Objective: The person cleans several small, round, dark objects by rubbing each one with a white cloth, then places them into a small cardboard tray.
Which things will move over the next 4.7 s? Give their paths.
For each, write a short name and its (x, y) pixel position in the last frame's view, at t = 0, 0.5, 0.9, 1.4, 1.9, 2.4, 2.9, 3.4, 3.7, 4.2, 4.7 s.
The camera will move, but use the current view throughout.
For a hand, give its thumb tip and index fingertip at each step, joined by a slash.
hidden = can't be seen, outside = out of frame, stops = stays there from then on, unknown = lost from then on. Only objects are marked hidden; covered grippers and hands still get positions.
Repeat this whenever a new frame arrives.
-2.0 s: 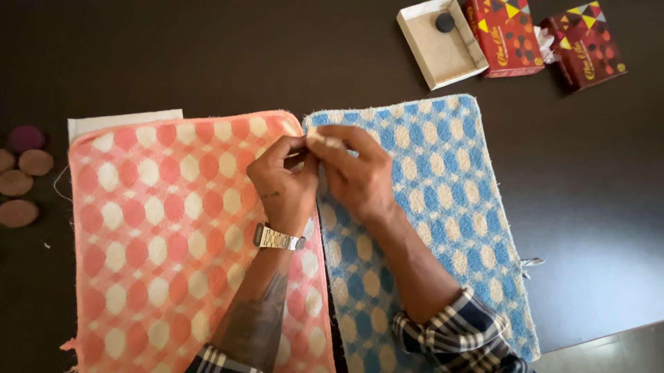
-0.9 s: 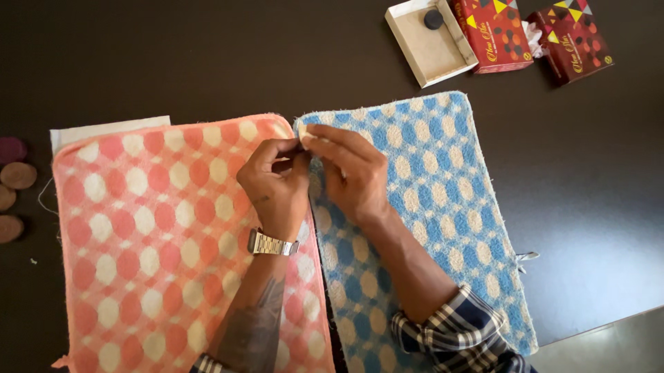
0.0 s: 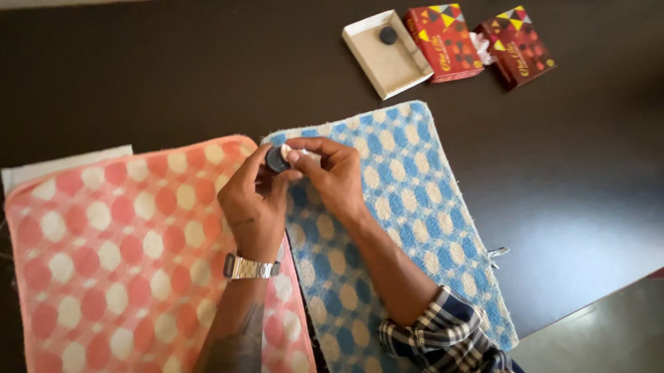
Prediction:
small white cloth: (289, 153) (288, 155) (283, 162) (280, 150) (278, 161) (285, 163) (282, 151) (280, 176) (279, 154) (279, 146) (282, 144)
left hand: (292, 167)/(275, 145) (299, 158)/(287, 151) (274, 151)/(272, 140) (275, 154)/(278, 145) (273, 148)/(276, 140) (271, 154)/(267, 153) (277, 159)/(268, 159) (274, 157)/(272, 155) (268, 155)/(272, 153) (268, 154)/(266, 139) (272, 160)/(276, 135)
right hand: (292, 152)/(288, 143) (295, 157)/(290, 145) (287, 161)/(284, 152) (293, 157)/(286, 142) (288, 159)/(281, 151) (291, 164)/(283, 150) (289, 156)/(283, 146) (289, 164)/(286, 162) (288, 154)/(286, 152) (287, 156)/(285, 148) (289, 154)/(287, 140)

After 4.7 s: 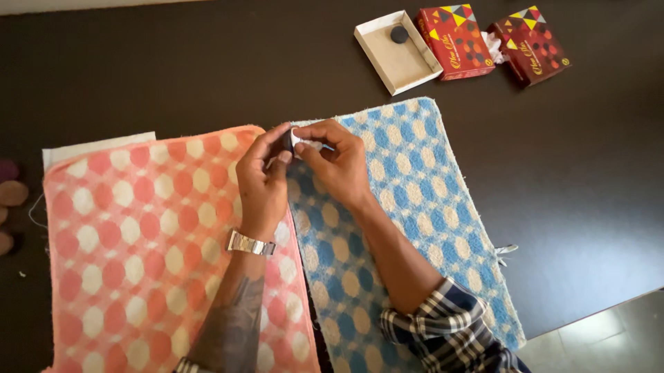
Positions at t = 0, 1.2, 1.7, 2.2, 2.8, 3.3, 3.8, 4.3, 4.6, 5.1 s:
black round carrom coin: (287, 141) (287, 134) (295, 143) (292, 152) (372, 59) (382, 45) (384, 43) (381, 37) stops
small white cloth: (296, 138) (300, 138) (328, 147) (323, 160) (342, 158) (332, 177) (332, 171) (335, 171) (331, 172) (325, 177)
small white cardboard tray: (398, 52) (398, 52) (398, 52) (398, 52) (398, 52) (398, 52) (403, 75) (401, 70) (394, 61) (394, 61)
left hand: (286, 153)/(290, 129) (302, 159)/(291, 158) (305, 170)/(293, 146) (305, 174)/(292, 155) (396, 74)/(398, 45) (417, 55)/(417, 20) (418, 52)/(424, 6) (400, 46)/(401, 24) (407, 25)/outside outside
right hand: (302, 148)/(300, 135) (311, 145)/(301, 126) (327, 149)/(349, 109) (322, 156)/(337, 121) (334, 166)/(348, 136) (335, 180)/(344, 152) (333, 175)/(343, 150) (336, 174)/(346, 149) (333, 176)/(342, 151) (327, 175)/(338, 155)

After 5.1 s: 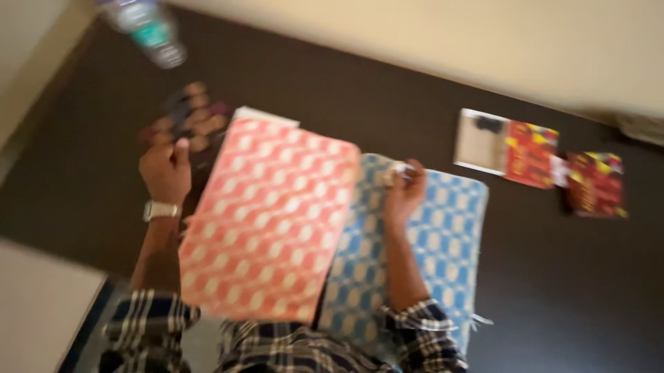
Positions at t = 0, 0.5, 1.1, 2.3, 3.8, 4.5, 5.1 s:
black round carrom coin: hidden hidden (257, 166) (396, 196) (401, 196) (383, 191) (386, 186)
small white cloth: (396, 173) (396, 174) (412, 161) (393, 194) (400, 184) (388, 178) (396, 176)
left hand: (189, 143)/(181, 155) (189, 162)/(163, 129) (261, 169)/(262, 155) (389, 195)/(399, 186) (396, 192)/(401, 189) (388, 189)/(391, 186) (384, 185)/(384, 181)
right hand: (398, 172)/(410, 164) (397, 169)/(408, 161) (414, 164)/(418, 154) (389, 196)/(391, 191) (400, 192)/(399, 182) (394, 190)/(390, 180) (398, 186)/(397, 175)

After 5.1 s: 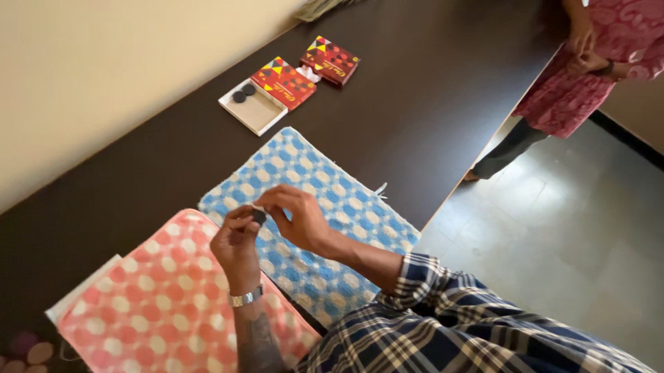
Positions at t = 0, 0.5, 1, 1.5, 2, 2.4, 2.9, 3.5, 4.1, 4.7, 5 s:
black round carrom coin: (258, 216) (246, 203) (243, 200) (255, 187) (262, 196) (282, 194) (285, 207) hidden hidden hidden hidden
small white cloth: (258, 205) (249, 193) (248, 197) (263, 177) (288, 168) (293, 184) (289, 198) (287, 197) (279, 214) (276, 207) (267, 205)
left hand: (257, 219)/(253, 215) (248, 205)/(238, 190) (243, 211)/(234, 199) (264, 195)/(249, 183) (263, 202)/(255, 193) (275, 200)/(269, 192) (282, 205)/(276, 199) (284, 208)/(274, 203) (284, 209)/(272, 209) (273, 209)/(268, 201) (274, 211)/(268, 201)
right hand: (268, 209)/(258, 204) (261, 203)/(252, 193) (261, 203)/(257, 194) (275, 185)/(273, 175) (302, 164)/(287, 151) (294, 186)/(282, 177) (297, 199)/(287, 194) (283, 217)/(278, 220) (294, 212)/(283, 213) (283, 212)/(278, 210) (279, 215)/(268, 212)

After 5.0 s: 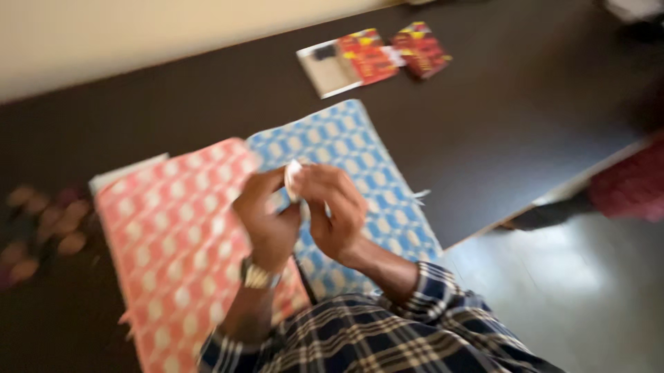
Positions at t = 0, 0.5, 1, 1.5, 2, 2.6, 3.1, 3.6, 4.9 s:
black round carrom coin: hidden (288, 180) (286, 185) (284, 189) (283, 190) (283, 190) (266, 186) (275, 181) (286, 193)
small white cloth: (293, 179) (299, 172) (286, 181) (286, 172) (278, 186) (291, 181) (304, 170) (295, 172) (300, 189)
left hand: (298, 187)/(294, 176) (290, 180)/(282, 181) (290, 183)/(282, 183) (288, 186)/(272, 192) (287, 188)/(279, 186) (289, 188)/(273, 189) (251, 184)/(260, 165) (269, 189)/(269, 163) (288, 202)/(281, 181)
right hand: (301, 192)/(291, 187) (306, 175)/(297, 174) (297, 180)/(290, 178) (298, 178)/(292, 174) (291, 194)/(283, 193) (304, 181)/(297, 174) (316, 168)/(305, 160) (306, 178)/(302, 164) (291, 188)/(288, 184)

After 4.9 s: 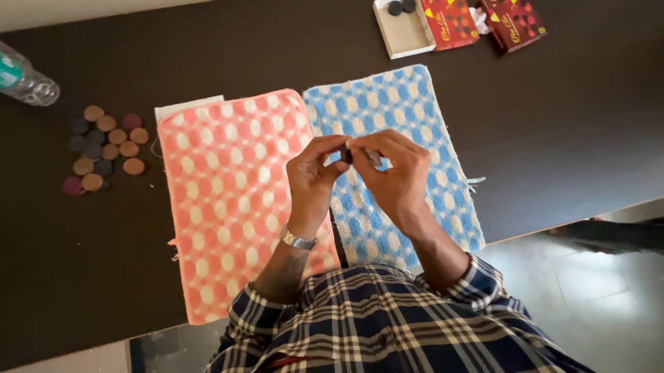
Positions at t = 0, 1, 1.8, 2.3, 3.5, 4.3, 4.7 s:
small white cloth: (365, 153) (368, 160) (358, 157) (367, 148) (345, 172) (351, 159) (354, 158)
right hand: (355, 150)/(354, 145) (361, 153)/(360, 148) (364, 153)/(363, 145) (366, 152)/(367, 138) (350, 165)/(349, 158) stops

